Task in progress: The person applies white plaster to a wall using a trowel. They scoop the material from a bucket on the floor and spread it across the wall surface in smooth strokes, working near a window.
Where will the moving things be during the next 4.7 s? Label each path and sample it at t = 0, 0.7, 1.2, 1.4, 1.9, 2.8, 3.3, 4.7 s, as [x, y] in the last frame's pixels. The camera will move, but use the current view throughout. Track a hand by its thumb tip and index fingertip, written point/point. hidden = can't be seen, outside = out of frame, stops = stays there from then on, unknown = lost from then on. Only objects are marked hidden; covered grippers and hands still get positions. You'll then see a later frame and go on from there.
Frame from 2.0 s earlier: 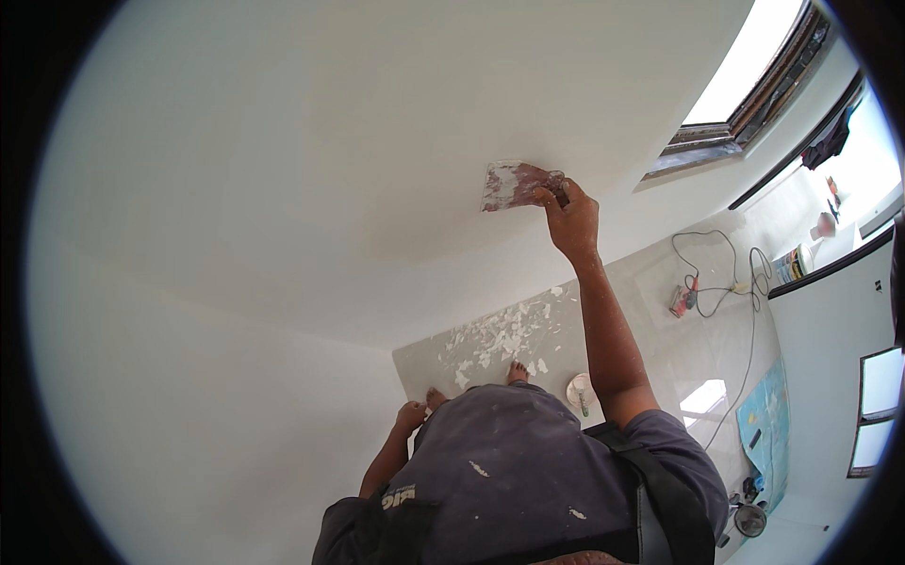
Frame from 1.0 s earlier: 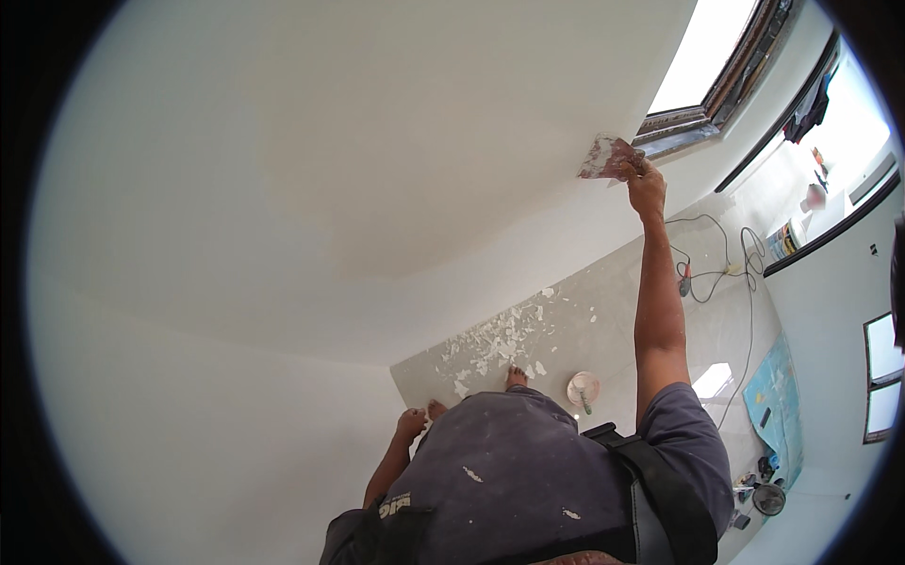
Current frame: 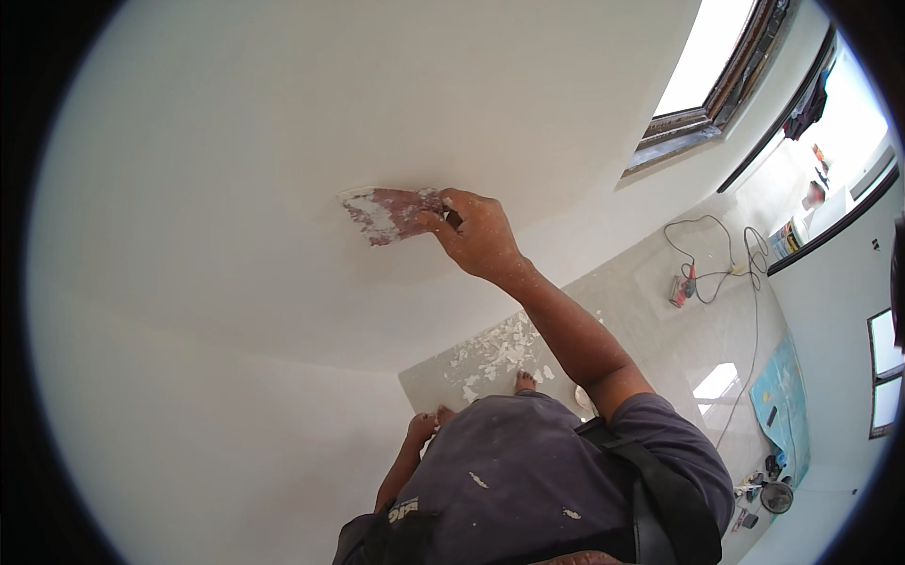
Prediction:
reddish plaster-stained trowel: [393, 213] [532, 151] [588, 141] [605, 140] [646, 145] [398, 181] [499, 134] [654, 126]
right hand: [424, 216]/[441, 213] [557, 156]/[565, 158] [606, 146]/[614, 146] [622, 146]/[627, 143] [660, 151]/[665, 151] [432, 186]/[453, 184] [531, 140]/[542, 147] [670, 135]/[675, 134]

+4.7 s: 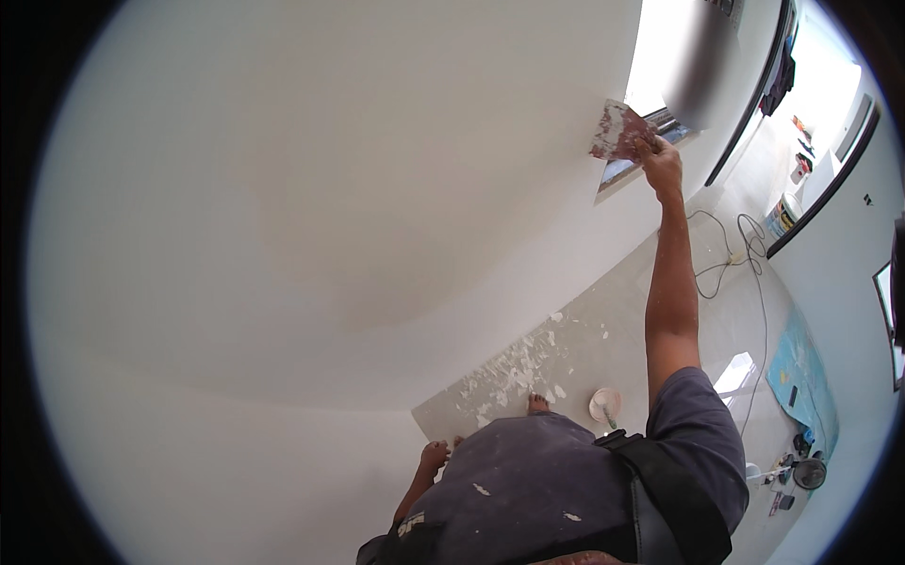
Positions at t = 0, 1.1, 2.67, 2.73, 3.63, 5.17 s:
reddish plaster-stained trowel: [622, 134] [417, 152] [627, 109] [632, 108] [375, 127] [618, 59]
right hand: [638, 140]/[644, 138] [452, 147]/[474, 147] [641, 114]/[642, 114] [650, 115]/[650, 114] [411, 119]/[436, 116] [637, 65]/[642, 68]

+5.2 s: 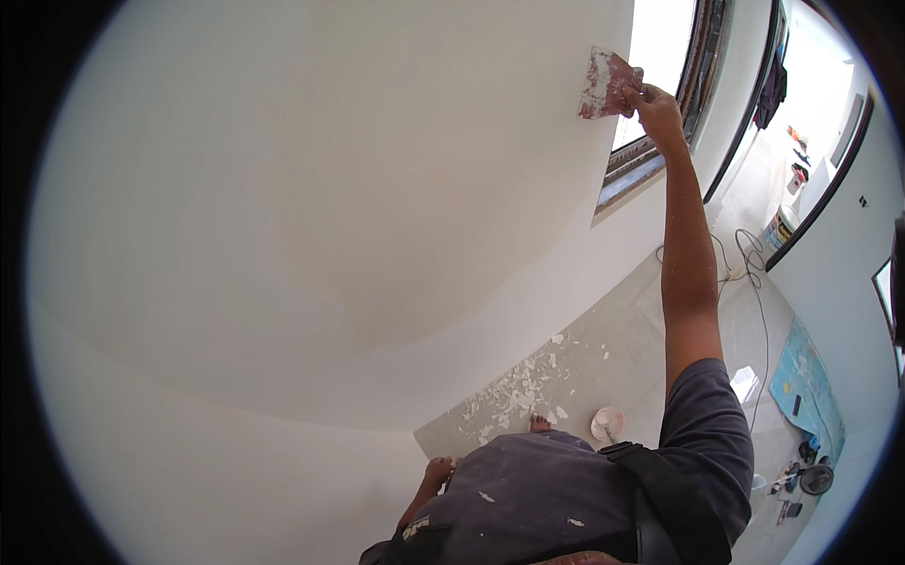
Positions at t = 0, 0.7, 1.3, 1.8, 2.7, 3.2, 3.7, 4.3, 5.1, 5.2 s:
reddish plaster-stained trowel: [609, 85] [377, 139] [471, 57] [555, 28] [674, 49] [396, 70] [451, 4] outside outside outside
right hand: [627, 90]/[632, 92] [420, 128]/[444, 124] [504, 50]/[516, 49] [578, 33]/[590, 34] [686, 58]/[685, 58] [449, 53]/[464, 53] outside/[504, 6] outside [682, 9]/[681, 16] outside

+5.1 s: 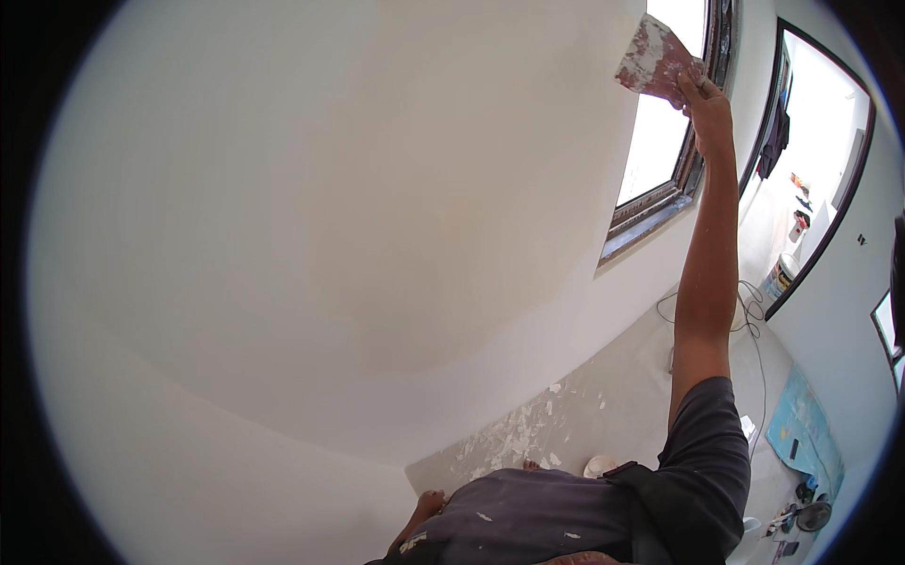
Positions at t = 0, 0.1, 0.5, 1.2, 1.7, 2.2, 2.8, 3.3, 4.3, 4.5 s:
reddish plaster-stained trowel: [659, 64] [620, 47] [427, 64] [551, 20] [675, 42] [642, 342] [618, 486] [638, 533] [623, 478] [623, 478]
left hand: [447, 494]/[443, 495] [445, 494]/[442, 495] [445, 489]/[443, 493] [450, 495]/[445, 495] [448, 496]/[448, 496] [441, 481]/[439, 490] [494, 463]/[486, 466] [494, 523]/[486, 523] [559, 477]/[551, 481] [557, 469]/[546, 471]
right hand: [676, 75]/[675, 81] [651, 63]/[648, 65] [466, 49]/[485, 51] [572, 12]/[576, 20] [694, 50]/[692, 56] [657, 342]/[655, 344] [623, 488]/[626, 491] [642, 536]/[647, 539] [652, 508]/[654, 510] [671, 523]/[670, 526]

